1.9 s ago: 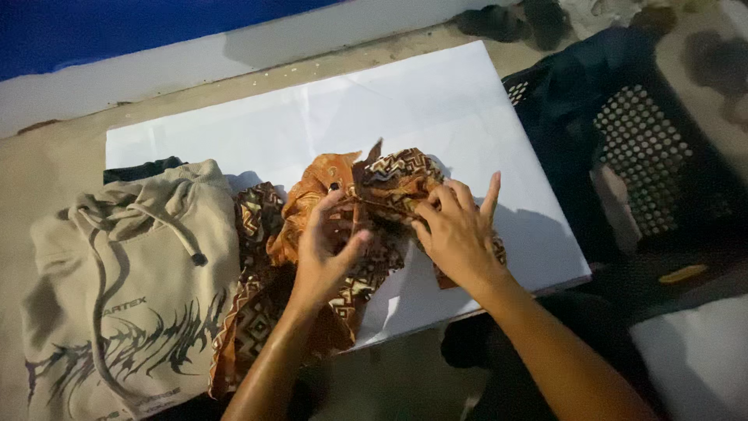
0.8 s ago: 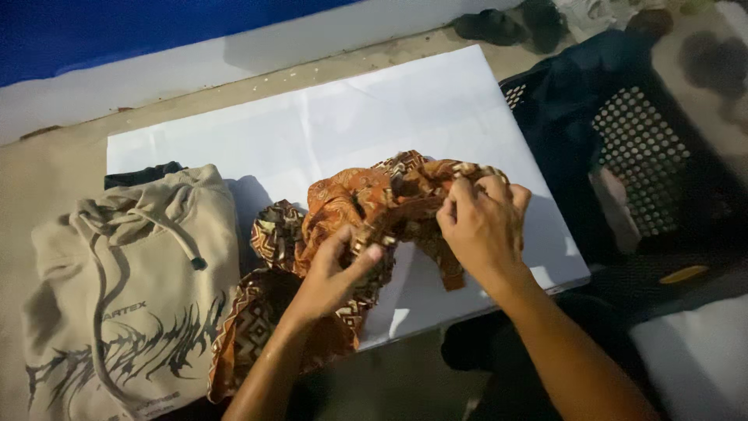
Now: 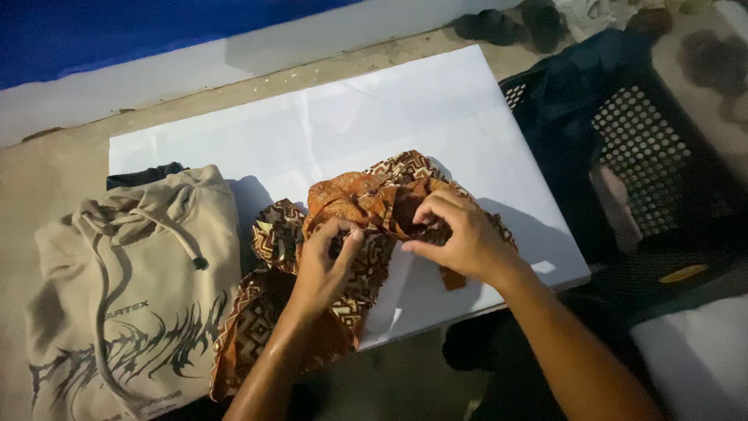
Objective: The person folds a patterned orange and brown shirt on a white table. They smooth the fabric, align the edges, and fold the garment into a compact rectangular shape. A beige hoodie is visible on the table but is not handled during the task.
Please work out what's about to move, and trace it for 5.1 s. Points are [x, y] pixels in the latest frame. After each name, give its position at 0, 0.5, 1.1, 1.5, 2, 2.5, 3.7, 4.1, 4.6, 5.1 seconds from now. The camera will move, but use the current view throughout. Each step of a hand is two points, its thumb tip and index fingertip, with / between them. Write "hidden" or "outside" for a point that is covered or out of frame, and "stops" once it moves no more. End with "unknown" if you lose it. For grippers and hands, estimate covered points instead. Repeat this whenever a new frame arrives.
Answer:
left hand: [362, 231]/[361, 234] [337, 222]/[342, 220] [349, 246]/[340, 220] [350, 243]/[330, 226] [330, 251]/[325, 239] [313, 223]/[327, 228] [389, 258]/[394, 229] [393, 255]/[393, 232] [390, 257]/[392, 236] [381, 255]/[387, 235]
right hand: [409, 247]/[423, 228] [406, 240]/[414, 231] [404, 241]/[414, 233] [428, 203]/[432, 197] [424, 201]/[438, 211] [432, 211]/[438, 230] [418, 232]/[413, 228] [408, 240]/[407, 235] [401, 247]/[399, 240] [395, 251]/[393, 245]

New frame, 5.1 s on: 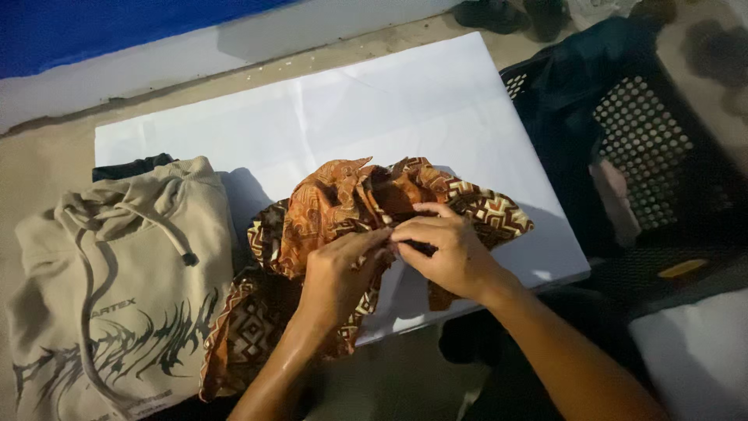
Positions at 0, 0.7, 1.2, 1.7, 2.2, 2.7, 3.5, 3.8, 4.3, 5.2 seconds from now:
orange and brown patterned shirt: [367, 226] [369, 225] [369, 224] [370, 245] [368, 216] [369, 222] [367, 251] [350, 236] [312, 241] [321, 210]
left hand: [380, 250]/[387, 230] [373, 249]/[372, 242] [380, 244]/[377, 228] [377, 165]/[362, 142] [273, 127]/[243, 117] [376, 236]/[347, 151] [322, 237]/[313, 214] [234, 155]/[246, 157] [198, 177]/[187, 157] [147, 180]/[143, 179]
right hand: [395, 246]/[393, 240] [386, 246]/[388, 239] [391, 238]/[385, 234] [428, 203]/[439, 157] [537, 99]/[542, 105] [416, 99]/[438, 93] [475, 141]/[486, 138] [448, 177]/[461, 173] [402, 200]/[404, 200] [436, 160]/[442, 159]

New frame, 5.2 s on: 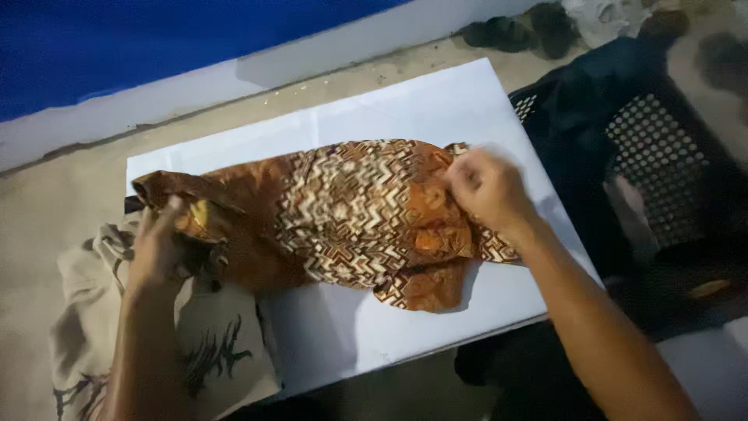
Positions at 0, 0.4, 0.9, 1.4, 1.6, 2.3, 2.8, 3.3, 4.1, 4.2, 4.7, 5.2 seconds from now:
orange and brown patterned shirt: [339, 222] [342, 214] [330, 197] [337, 208] [354, 213] [352, 204] [341, 228] [345, 243] [339, 251] [347, 250] [361, 247] [361, 249]
left hand: [179, 196]/[175, 195] [168, 215]/[181, 188] [177, 254]/[122, 234] [157, 259]/[187, 246] [191, 246]/[221, 223] [215, 250]/[201, 227] [183, 244]/[197, 229] [197, 259]/[186, 242] [181, 290]/[165, 230] [199, 282]/[177, 221] [347, 272]/[345, 259] [352, 293]/[338, 241]
right hand: [451, 172]/[457, 171] [410, 276]/[399, 205] [498, 174]/[488, 164] [500, 175]/[511, 167] [400, 303]/[402, 289] [351, 222]/[343, 223] [398, 212]/[397, 226] [394, 345]/[384, 324] [490, 197]/[480, 187] [502, 195]/[493, 184] [383, 256]/[388, 252] [388, 266]/[404, 269]

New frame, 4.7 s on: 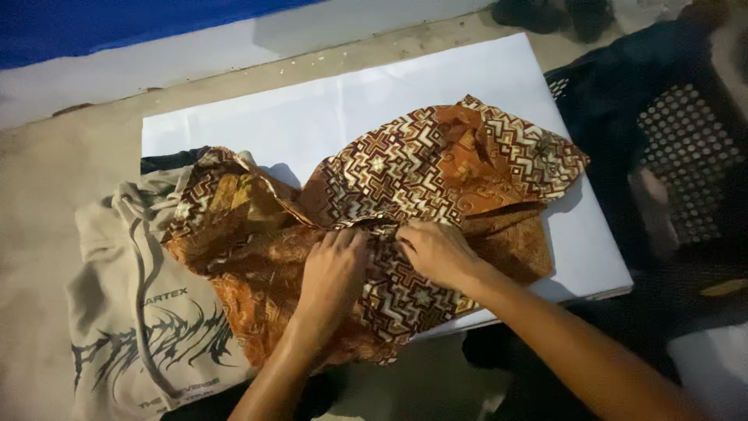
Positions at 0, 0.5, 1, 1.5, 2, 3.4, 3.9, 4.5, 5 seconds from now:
left hand: [357, 255]/[355, 241] [360, 276]/[347, 223] [351, 251]/[341, 235] [353, 240]/[336, 227] [376, 267]/[383, 235] [396, 248]/[388, 241] [391, 245]/[387, 236] stops
right hand: [395, 240]/[400, 236] [397, 250]/[412, 254] [411, 231]/[416, 215] [421, 208]/[425, 208] [419, 215]/[418, 216] [406, 227]/[411, 226] [406, 234]/[406, 227] [397, 244]/[403, 230] [396, 243]/[399, 229]

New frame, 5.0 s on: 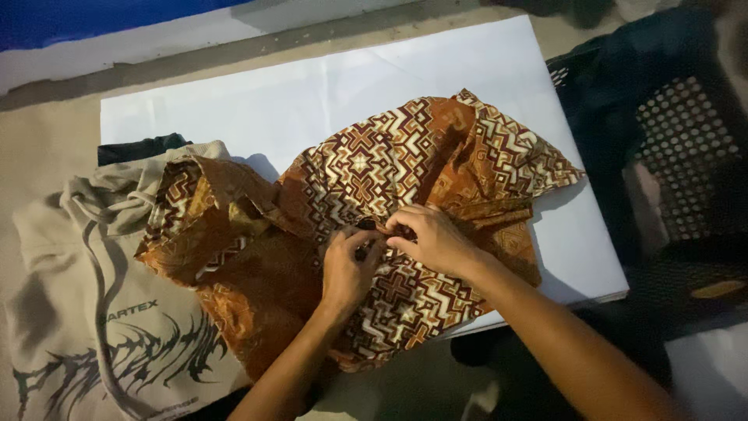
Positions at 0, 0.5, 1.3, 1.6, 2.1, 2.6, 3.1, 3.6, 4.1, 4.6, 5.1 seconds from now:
right hand: [387, 243]/[391, 228] [388, 243]/[392, 228] [392, 237]/[387, 224] [394, 237]/[387, 225] [390, 238]/[388, 230] [389, 232]/[389, 226] [392, 235]/[392, 229] [394, 233]/[390, 226] [390, 231]/[390, 224] [401, 228]/[389, 224] [391, 231]/[397, 230]

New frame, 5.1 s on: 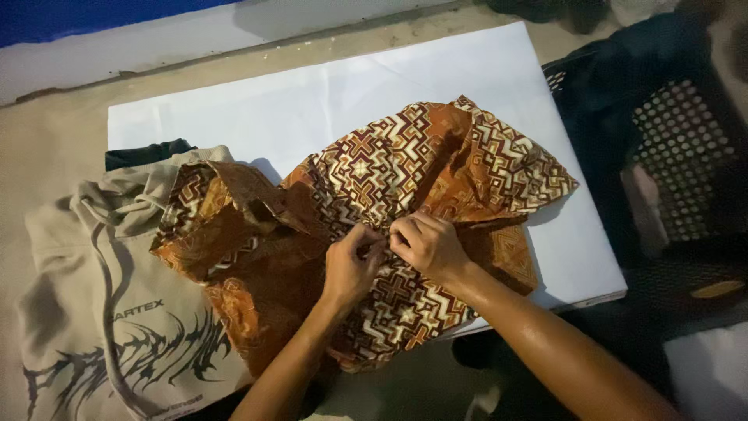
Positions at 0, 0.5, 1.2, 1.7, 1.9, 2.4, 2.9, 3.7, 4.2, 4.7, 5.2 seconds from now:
left hand: [382, 243]/[377, 238] [373, 235]/[368, 233] [377, 236]/[370, 227] [373, 240]/[367, 220] [377, 241]/[364, 225] [386, 248]/[374, 245] [383, 242]/[379, 233] [382, 241]/[376, 241] [380, 241]/[370, 238] [379, 243]/[371, 236] [378, 241]/[373, 231]

